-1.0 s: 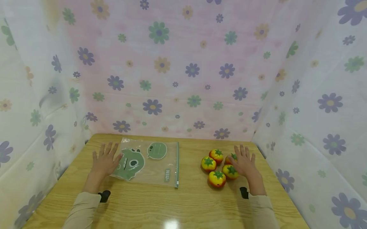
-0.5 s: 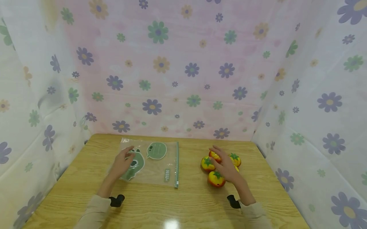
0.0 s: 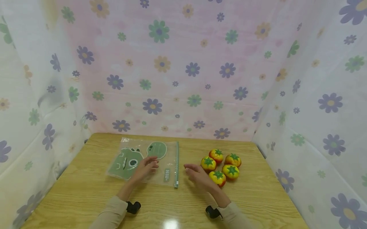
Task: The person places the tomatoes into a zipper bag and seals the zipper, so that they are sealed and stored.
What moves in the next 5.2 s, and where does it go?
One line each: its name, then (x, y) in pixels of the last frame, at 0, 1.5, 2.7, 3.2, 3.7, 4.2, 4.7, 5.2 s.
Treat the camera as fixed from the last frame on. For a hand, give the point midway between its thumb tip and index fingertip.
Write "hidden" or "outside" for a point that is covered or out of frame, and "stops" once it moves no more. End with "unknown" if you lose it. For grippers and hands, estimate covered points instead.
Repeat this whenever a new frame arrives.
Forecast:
left hand: (159, 160) (173, 165) (175, 162) (172, 163) (172, 162) (172, 161) (172, 158) (157, 152)
right hand: (189, 168) (177, 167) (174, 167) (172, 166) (172, 166) (175, 161) (174, 157) (183, 155)

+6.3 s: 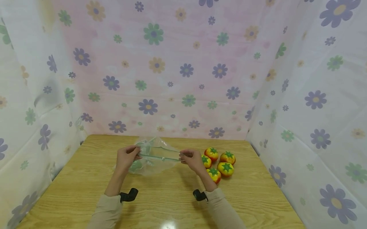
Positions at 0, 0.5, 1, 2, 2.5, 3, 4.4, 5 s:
left hand: (142, 147) (156, 152) (159, 150) (161, 151) (159, 151) (159, 152) (160, 154) (160, 154)
right hand: (183, 155) (181, 153) (180, 154) (192, 158) (207, 161) (215, 173) (213, 175) (213, 177)

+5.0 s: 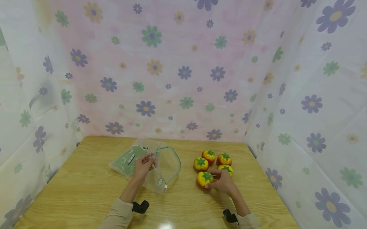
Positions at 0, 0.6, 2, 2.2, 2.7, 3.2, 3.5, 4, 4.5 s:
yellow-red tomato: (205, 180) (202, 182) (179, 168) (176, 165) (173, 166) (172, 171) (172, 174) (170, 174) (168, 173)
right hand: (210, 180) (206, 182) (186, 168) (183, 166) (179, 166) (177, 171) (176, 173) stops

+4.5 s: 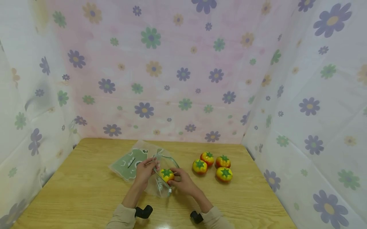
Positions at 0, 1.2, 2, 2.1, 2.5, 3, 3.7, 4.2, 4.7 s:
right hand: (172, 176) (169, 174) (167, 171) (167, 171) (167, 172) (174, 168) (194, 161) (204, 161) (205, 165)

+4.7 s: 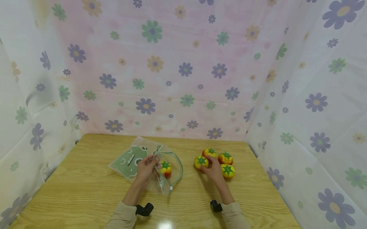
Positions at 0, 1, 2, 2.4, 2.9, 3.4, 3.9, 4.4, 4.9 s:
yellow-red tomato: (201, 163) (200, 164) (195, 168) (192, 169) (183, 171) (180, 172) (177, 171) stops
right hand: (207, 162) (204, 164) (200, 168) (197, 169) (189, 172) (185, 172) (182, 171) stops

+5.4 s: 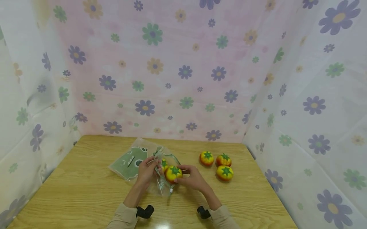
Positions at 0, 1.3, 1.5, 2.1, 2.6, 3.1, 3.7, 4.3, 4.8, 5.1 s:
yellow-red tomato: (173, 174) (171, 173) (170, 173) (168, 171) (166, 169) stops
right hand: (179, 174) (176, 174) (175, 174) (173, 172) (171, 171) (170, 170) (167, 170) (182, 160) (202, 158) (210, 157)

